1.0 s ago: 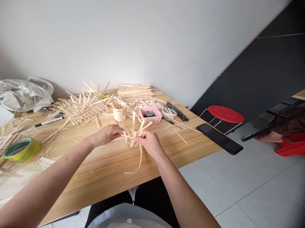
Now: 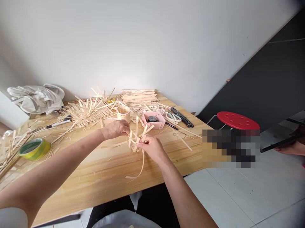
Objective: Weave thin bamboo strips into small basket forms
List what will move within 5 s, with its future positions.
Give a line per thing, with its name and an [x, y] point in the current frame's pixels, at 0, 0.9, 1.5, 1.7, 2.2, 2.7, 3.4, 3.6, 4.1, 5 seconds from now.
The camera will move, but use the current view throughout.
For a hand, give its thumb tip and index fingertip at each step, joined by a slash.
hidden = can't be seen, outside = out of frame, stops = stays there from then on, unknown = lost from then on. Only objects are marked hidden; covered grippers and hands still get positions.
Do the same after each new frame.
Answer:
unfinished woven bamboo base with spokes: [135, 142] [135, 143] [133, 148] [132, 148] [131, 148] [133, 146] [131, 146] [130, 147] stops
long straight bamboo strip: [140, 143] [142, 145] [139, 145] [139, 146] [138, 147] [136, 145] [134, 143] [131, 145] [130, 144] [130, 146]
left hand: [131, 135]/[129, 135] [128, 136]/[124, 131] [123, 142]/[123, 146] [123, 141]/[121, 146] [124, 140]/[122, 142] [124, 147]/[125, 145] [129, 149]/[130, 150] [130, 149]/[131, 148] [130, 150]/[132, 152] [121, 140]/[129, 146]
right hand: [137, 144]/[140, 147] [139, 143]/[142, 146] [138, 144]/[143, 146] [137, 146]/[143, 147] [136, 146]/[140, 147] [135, 145]/[137, 146] [131, 147]/[136, 145] [128, 147]/[132, 146] [128, 150]/[129, 145] [127, 148]/[126, 147]

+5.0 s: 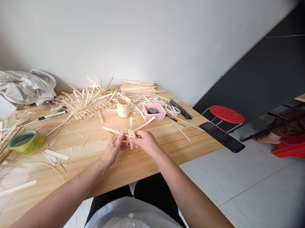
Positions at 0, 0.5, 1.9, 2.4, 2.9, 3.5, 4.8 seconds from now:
long straight bamboo strip: [133, 137] [134, 136] [133, 135] [134, 136] [136, 138] [138, 131] [148, 133]
left hand: [124, 131]/[132, 137] [126, 133]/[130, 136] [124, 134]/[129, 138] [123, 134]/[127, 138] [122, 133]/[127, 138] [130, 145]/[134, 138] [127, 142]/[130, 143]
right hand: [129, 140]/[128, 138] [132, 139]/[132, 136] [142, 146]/[133, 137] [140, 134]/[135, 139] [141, 143]/[133, 137] [142, 137]/[136, 135] [149, 136]/[147, 144]

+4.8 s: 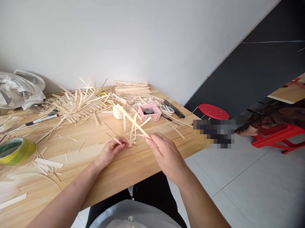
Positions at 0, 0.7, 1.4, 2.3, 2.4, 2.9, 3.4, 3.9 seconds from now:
unfinished woven bamboo base with spokes: [131, 137] [127, 139] [130, 138] [128, 140] [127, 139] [126, 140] [125, 141] [124, 142]
long straight bamboo strip: [147, 135] [130, 143] [131, 143] [131, 143] [131, 143] [128, 144] stops
left hand: [125, 145]/[128, 145] [126, 146]/[128, 149] [122, 148]/[126, 146] [120, 142]/[123, 145] [120, 142]/[123, 144] [120, 143]/[121, 148] [119, 143]/[122, 148] [117, 143]/[121, 144]
right hand: [148, 138]/[146, 145] [134, 144]/[124, 144] [129, 142]/[129, 148] [129, 143]/[131, 150] [129, 142]/[132, 149] [126, 144]/[129, 151] [126, 145]/[128, 151] [125, 146]/[126, 151]

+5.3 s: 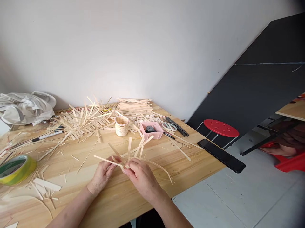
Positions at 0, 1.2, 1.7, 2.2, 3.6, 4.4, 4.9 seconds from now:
unfinished woven bamboo base with spokes: [126, 163] [127, 163] [127, 163] [130, 162] [126, 163] [134, 161] [135, 163]
long straight bamboo strip: [127, 168] [127, 168] [127, 169] [131, 166] [130, 167] [140, 169] [142, 170]
left hand: [116, 163]/[119, 165] [115, 162]/[119, 161] [114, 160]/[118, 159] [118, 165]/[119, 153] [126, 168]/[124, 165] [123, 165]/[126, 165] [126, 168]/[125, 167]
right hand: [125, 169]/[126, 174] [125, 167]/[129, 175] [135, 173]/[126, 178] [135, 167]/[129, 169] [130, 165]/[131, 174] [144, 168]/[133, 167] [148, 175]/[136, 170]

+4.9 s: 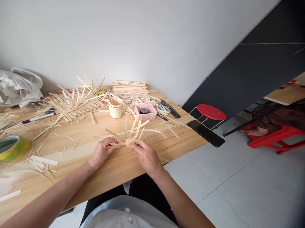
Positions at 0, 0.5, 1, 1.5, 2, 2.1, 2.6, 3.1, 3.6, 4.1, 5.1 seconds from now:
unfinished woven bamboo base with spokes: [128, 140] [125, 139] [104, 133] [107, 135] [104, 131] [105, 132] [86, 123] [85, 120] [95, 125] [95, 130] [107, 131]
long straight bamboo strip: [133, 146] [130, 145] [158, 137] [133, 128] [137, 138] stops
left hand: [119, 145]/[118, 144] [116, 144]/[117, 144] [83, 134]/[85, 133] [86, 135]/[89, 134] [102, 135]/[104, 128] [104, 133]/[106, 129] [84, 122]/[84, 124] [74, 121]/[77, 117] [89, 132]/[94, 117] [87, 151]/[71, 120] [99, 152]/[92, 120]
right hand: [139, 149]/[129, 146] [134, 147]/[125, 145] [158, 135]/[150, 133] [118, 131]/[116, 126] [114, 129]/[109, 131] [114, 129]/[108, 127] [131, 121]/[126, 118] [112, 122]/[110, 119] [94, 136]/[99, 112] [92, 144]/[103, 114] [101, 141]/[107, 117]

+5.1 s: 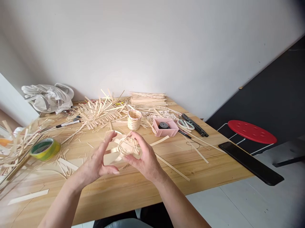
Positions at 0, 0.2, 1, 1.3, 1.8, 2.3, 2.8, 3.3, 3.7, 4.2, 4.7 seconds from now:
unfinished woven bamboo base with spokes: [128, 146] [133, 146] [120, 151] [121, 150] [120, 150] [120, 152] [115, 155] [111, 155] [114, 151] [132, 147] [132, 147]
small finished woven basket: [134, 120] [134, 120] [134, 120] [134, 120] [134, 120] [134, 120] [134, 120] [134, 120] [134, 120] [135, 114] [138, 113]
left hand: [119, 167]/[114, 133] [100, 144]/[101, 134] [121, 158]/[111, 138] [124, 159]/[115, 138] [122, 159]/[115, 141] [128, 166]/[121, 144] [124, 165]/[114, 146] [118, 165]/[110, 145] [117, 153]/[106, 137] [127, 149]/[123, 138] [128, 122]/[126, 116]
right hand: [122, 156]/[128, 131] [128, 152]/[135, 130] [116, 159]/[123, 138] [118, 157]/[124, 137] [118, 159]/[125, 135] [124, 155]/[125, 137] [119, 162]/[121, 140] [115, 166]/[117, 141] [136, 128]/[132, 117] [139, 116]/[143, 120] [150, 106]/[149, 111]

